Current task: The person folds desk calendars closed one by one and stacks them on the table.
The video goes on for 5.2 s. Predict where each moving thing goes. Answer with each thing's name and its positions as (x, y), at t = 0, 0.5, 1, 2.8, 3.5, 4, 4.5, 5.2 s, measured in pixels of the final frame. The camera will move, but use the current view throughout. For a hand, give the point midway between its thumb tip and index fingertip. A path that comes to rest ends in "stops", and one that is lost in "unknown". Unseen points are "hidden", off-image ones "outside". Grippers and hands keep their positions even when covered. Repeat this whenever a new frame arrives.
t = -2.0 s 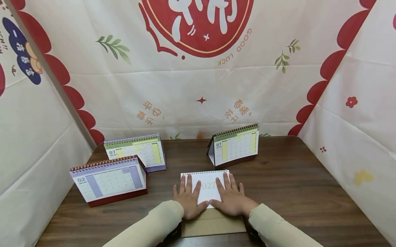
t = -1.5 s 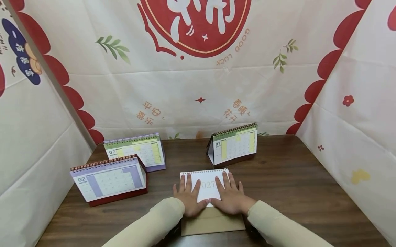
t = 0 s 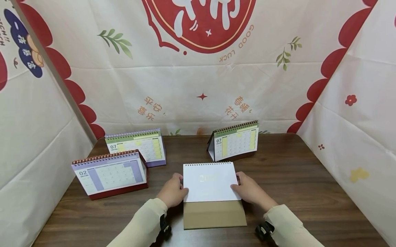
white desk calendar with tan base: (213, 194) (239, 190) (267, 195) (286, 193) stops
left hand: (192, 184) (216, 178) (245, 186) (229, 154) (223, 128) (224, 131) (224, 131) (224, 144)
right hand: (241, 180) (263, 177) (289, 181) unknown

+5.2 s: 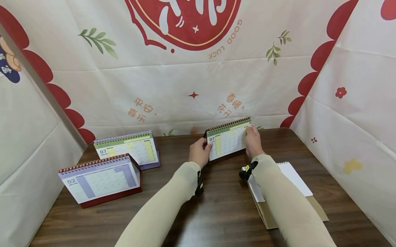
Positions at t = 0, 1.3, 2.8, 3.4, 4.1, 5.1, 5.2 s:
left hand: (218, 143) (218, 145) (223, 153) (227, 157) (228, 159) (214, 153) (214, 151)
right hand: (255, 124) (254, 124) (249, 124) (246, 124) stops

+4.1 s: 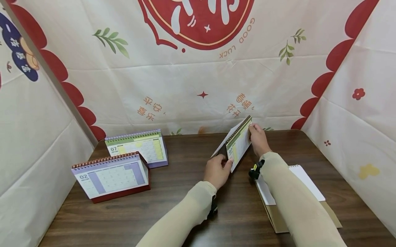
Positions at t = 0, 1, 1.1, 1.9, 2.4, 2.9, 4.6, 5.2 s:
left hand: (237, 160) (223, 154) (223, 152) (232, 143) (230, 139) (235, 137) (238, 140) (238, 140)

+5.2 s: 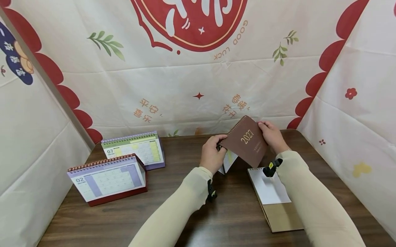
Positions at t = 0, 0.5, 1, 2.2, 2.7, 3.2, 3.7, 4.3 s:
brown desk calendar: (238, 145) (236, 146) (233, 146) (232, 145) (232, 146) (232, 146) (225, 146) (213, 148)
left hand: (233, 140) (233, 140) (231, 142) (230, 145) (229, 146) (227, 147) (218, 146) (201, 144)
right hand: (265, 124) (262, 127) (253, 125) (250, 127) (250, 127) (252, 128) (247, 129) (242, 128)

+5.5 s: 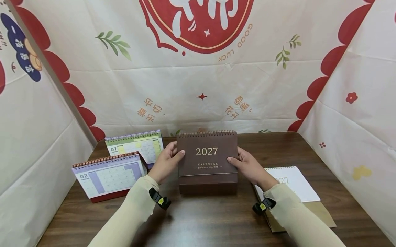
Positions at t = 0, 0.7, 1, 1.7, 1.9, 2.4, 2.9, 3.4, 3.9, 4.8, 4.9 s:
brown desk calendar: (207, 161) (206, 163) (206, 173) (210, 192) (211, 195) (210, 198) stops
left hand: (191, 148) (189, 166) (187, 174) (191, 192) (192, 194) (188, 199) (188, 200) (187, 200) (188, 200) (210, 185) (211, 186)
right hand: (232, 153) (232, 156) (232, 165) (233, 182) (234, 184) (233, 187) (234, 189) (234, 191) (235, 191) (220, 182) (220, 183)

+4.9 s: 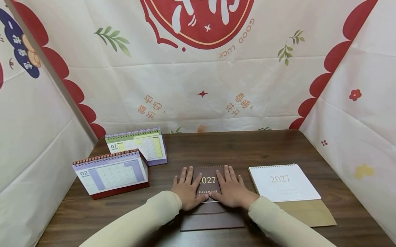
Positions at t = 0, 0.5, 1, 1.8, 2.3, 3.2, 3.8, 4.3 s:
brown desk calendar: (211, 198) (210, 197) (210, 197) (211, 198) (211, 198) (210, 198) (211, 193) (233, 183)
right hand: (220, 181) (219, 182) (219, 183) (219, 183) (220, 183) (237, 182) (238, 176) (258, 167)

